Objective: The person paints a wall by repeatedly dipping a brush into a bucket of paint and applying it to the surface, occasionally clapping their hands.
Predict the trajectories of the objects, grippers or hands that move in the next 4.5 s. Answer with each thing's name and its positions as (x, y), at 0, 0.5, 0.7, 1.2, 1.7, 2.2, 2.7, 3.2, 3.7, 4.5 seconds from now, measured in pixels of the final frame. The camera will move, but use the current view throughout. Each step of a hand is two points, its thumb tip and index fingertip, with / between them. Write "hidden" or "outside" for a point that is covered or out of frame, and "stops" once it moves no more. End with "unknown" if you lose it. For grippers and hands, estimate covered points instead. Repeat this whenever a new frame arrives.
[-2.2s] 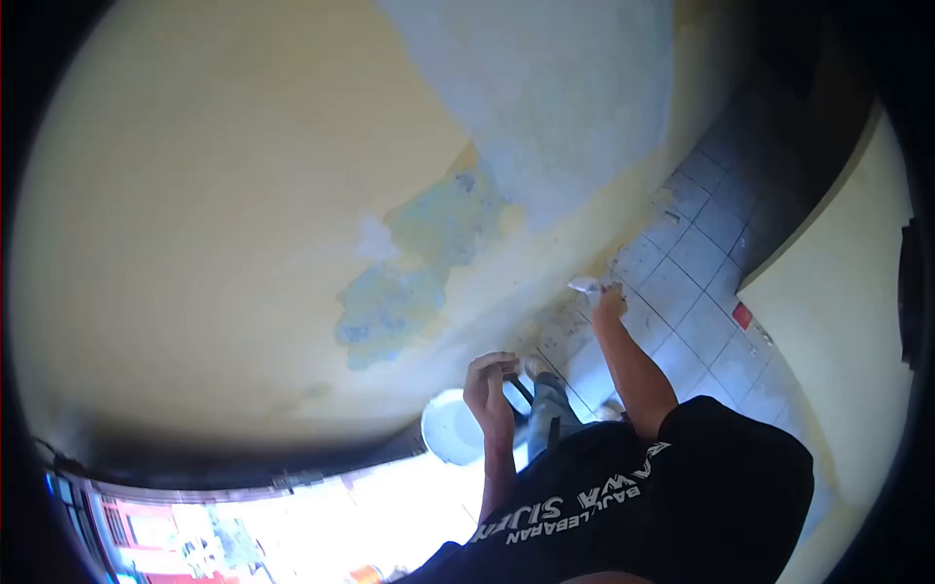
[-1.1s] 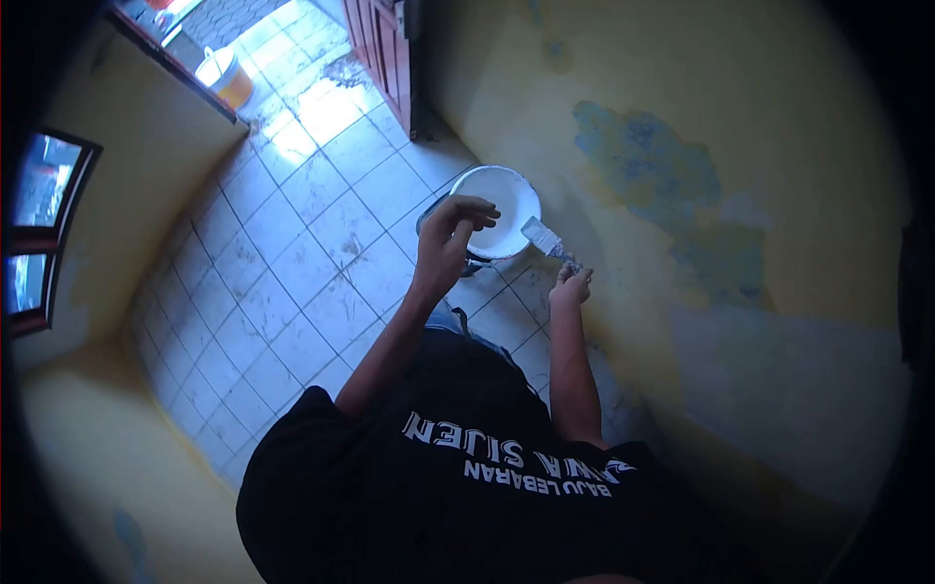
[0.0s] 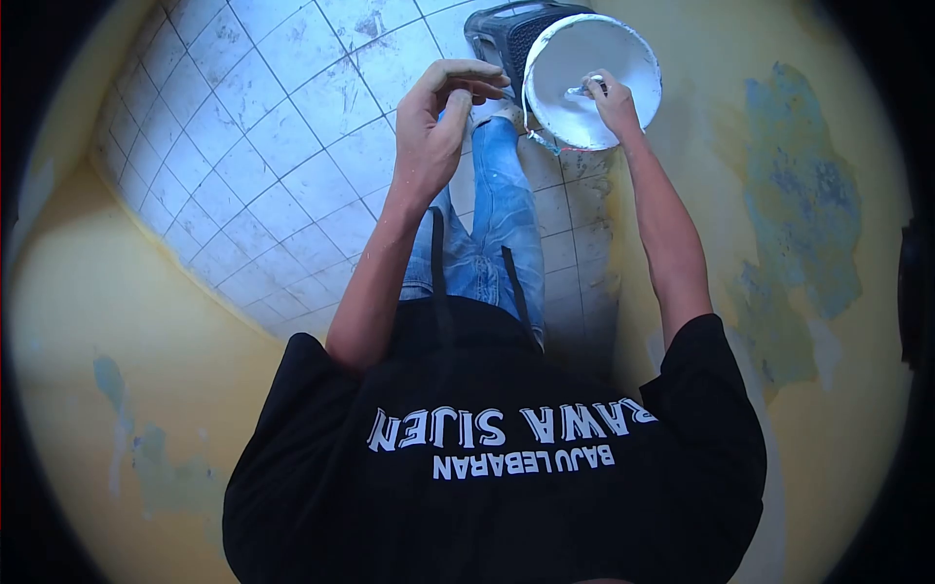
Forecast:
paint brush: (584, 91) (594, 87) (600, 88) (598, 97) (646, 104) (647, 139) (723, 369) (731, 551) (720, 453) (710, 409)
left hand: (465, 91)/(493, 71) (463, 83)/(490, 64) (467, 79)/(493, 62) (456, 74)/(483, 58) (574, 19)/(625, 7) (757, 234)/(783, 245) (715, 404)/(719, 398) (748, 459)/(742, 461) (770, 425)/(766, 427) (722, 510)/(719, 507)
right hand: (587, 80)/(587, 79) (607, 67)/(608, 75) (631, 73)/(629, 83) (620, 76)/(622, 84) (693, 161)/(679, 145) (666, 199)/(664, 181) (692, 393)/(700, 384) (699, 558)/(708, 553) (694, 464)/(700, 460) (693, 412)/(698, 410)

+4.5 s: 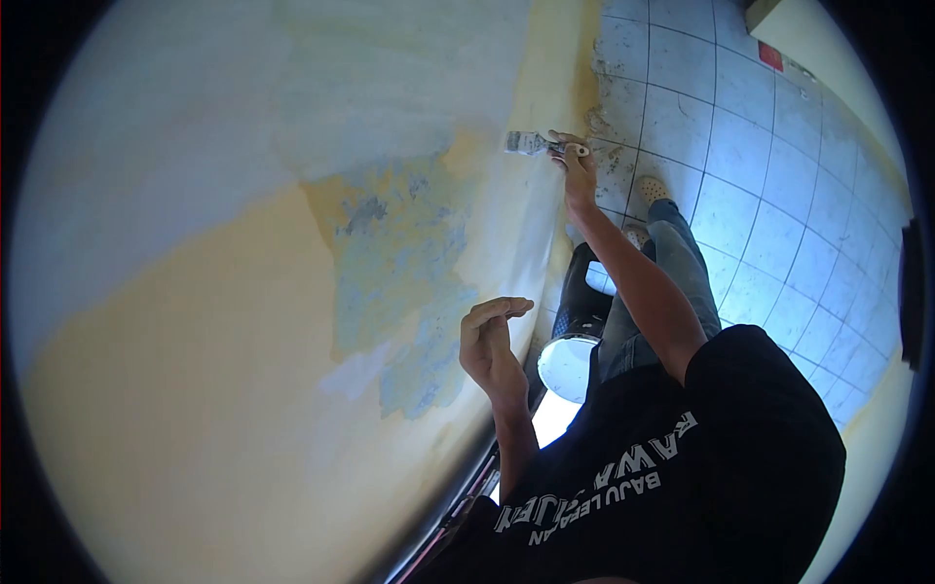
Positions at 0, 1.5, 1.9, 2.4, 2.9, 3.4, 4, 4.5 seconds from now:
paint brush: (539, 145) (528, 139) (548, 153) (549, 142) (533, 145) (507, 144) (484, 136) (446, 148)
left hand: (499, 323)/(504, 307) (541, 262)/(549, 249) (536, 269)/(544, 255) (542, 269)/(552, 255) (553, 265)/(563, 253) (570, 268)/(580, 256) (553, 297)/(567, 285) (528, 332)/(540, 320)
right hand: (569, 144)/(560, 137) (571, 148)/(564, 144) (574, 154)/(569, 151) (574, 140)/(568, 137) (568, 145)/(561, 142) (560, 146)/(551, 141) (549, 139)/(539, 133) (522, 138)/(511, 132)

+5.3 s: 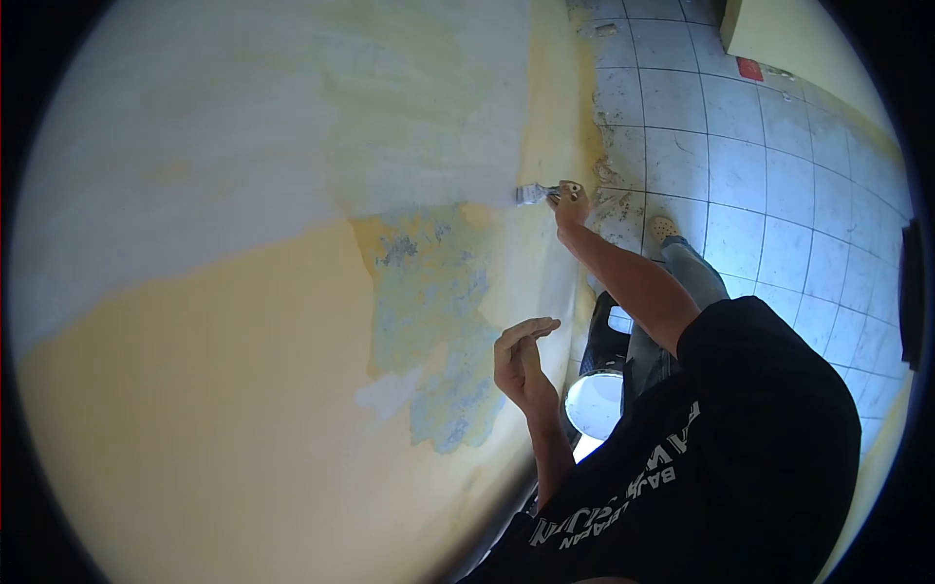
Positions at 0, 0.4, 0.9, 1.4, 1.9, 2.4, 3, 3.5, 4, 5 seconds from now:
paint brush: (541, 194) (536, 193) (545, 176) (544, 196) (537, 177) (555, 192) (559, 198) (614, 260) (686, 426) (598, 399)
right hand: (563, 184)/(563, 181) (565, 190)/(561, 187) (575, 177)/(569, 175) (569, 194)/(563, 193) (577, 179)/(569, 180) (584, 193)/(579, 194) (571, 198)/(567, 197) (649, 242)/(642, 248) (690, 394)/(689, 396) (603, 369)/(602, 379)

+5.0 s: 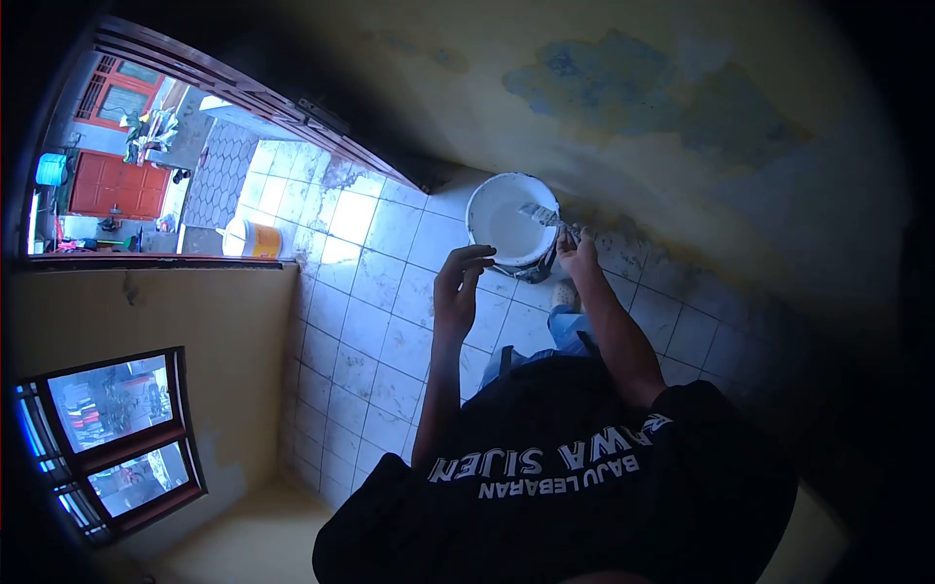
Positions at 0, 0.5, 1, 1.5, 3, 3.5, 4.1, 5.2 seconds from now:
paint brush: (548, 218) (530, 212) (515, 210) (517, 212) (540, 209) (645, 204) (850, 220) hidden
left hand: (476, 267)/(486, 250) (444, 234)/(454, 223) (430, 215)/(436, 206) (423, 219)/(430, 209) (413, 239)/(421, 221) (483, 202)/(501, 195) (587, 186)/(598, 181) (511, 147)/(520, 143)
right hand: (586, 228)/(573, 225) (543, 202)/(541, 210) (519, 206)/(525, 205) (524, 207)/(528, 208) (575, 194)/(572, 203) (689, 235)/(677, 230) (873, 284)/(866, 274) unknown

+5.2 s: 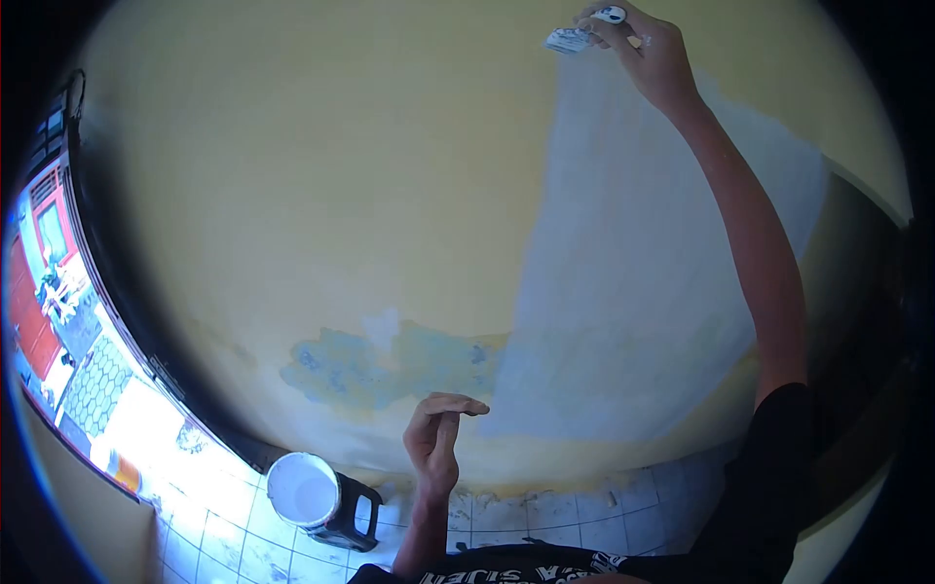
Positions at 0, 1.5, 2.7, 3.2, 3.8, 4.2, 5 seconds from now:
paint brush: (579, 35) (658, 215) (644, 235) (687, 180) (683, 179) (678, 217) (462, 376)
left hand: (451, 409)/(467, 402) (573, 409)/(587, 402) (575, 406)/(587, 400) (575, 406)/(588, 401) (578, 406)/(590, 400) (576, 404)/(590, 396) (359, 454)/(365, 440)
right hand: (596, 18)/(594, 13) (666, 210)/(666, 205) (650, 242)/(652, 239) (690, 190)/(690, 184) (688, 187)/(689, 179) (684, 234)/(686, 228) (475, 381)/(473, 371)

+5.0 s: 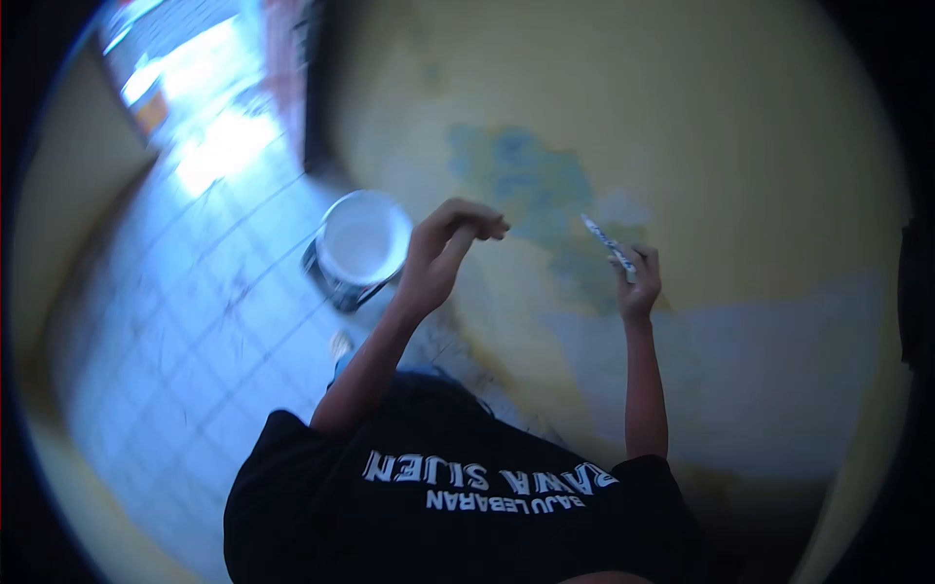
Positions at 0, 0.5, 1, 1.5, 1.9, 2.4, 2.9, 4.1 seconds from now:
paint brush: (606, 242) (391, 225) (375, 238) (376, 249) (378, 246) (400, 247) (419, 230) (834, 327)
left hand: (472, 226)/(493, 217) (316, 255)/(321, 238) (321, 277)/(324, 263) (332, 269)/(335, 255) (334, 280)/(336, 267) (337, 294)/(339, 280) (358, 241)/(369, 228) (645, 387)/(656, 392)
right hand: (612, 257)/(620, 247) (401, 219)/(402, 217) (377, 234)/(379, 234) (374, 245)/(373, 244) (373, 232)/(375, 235) (401, 224)/(405, 229) (453, 239)/(448, 240) (825, 333)/(833, 331)

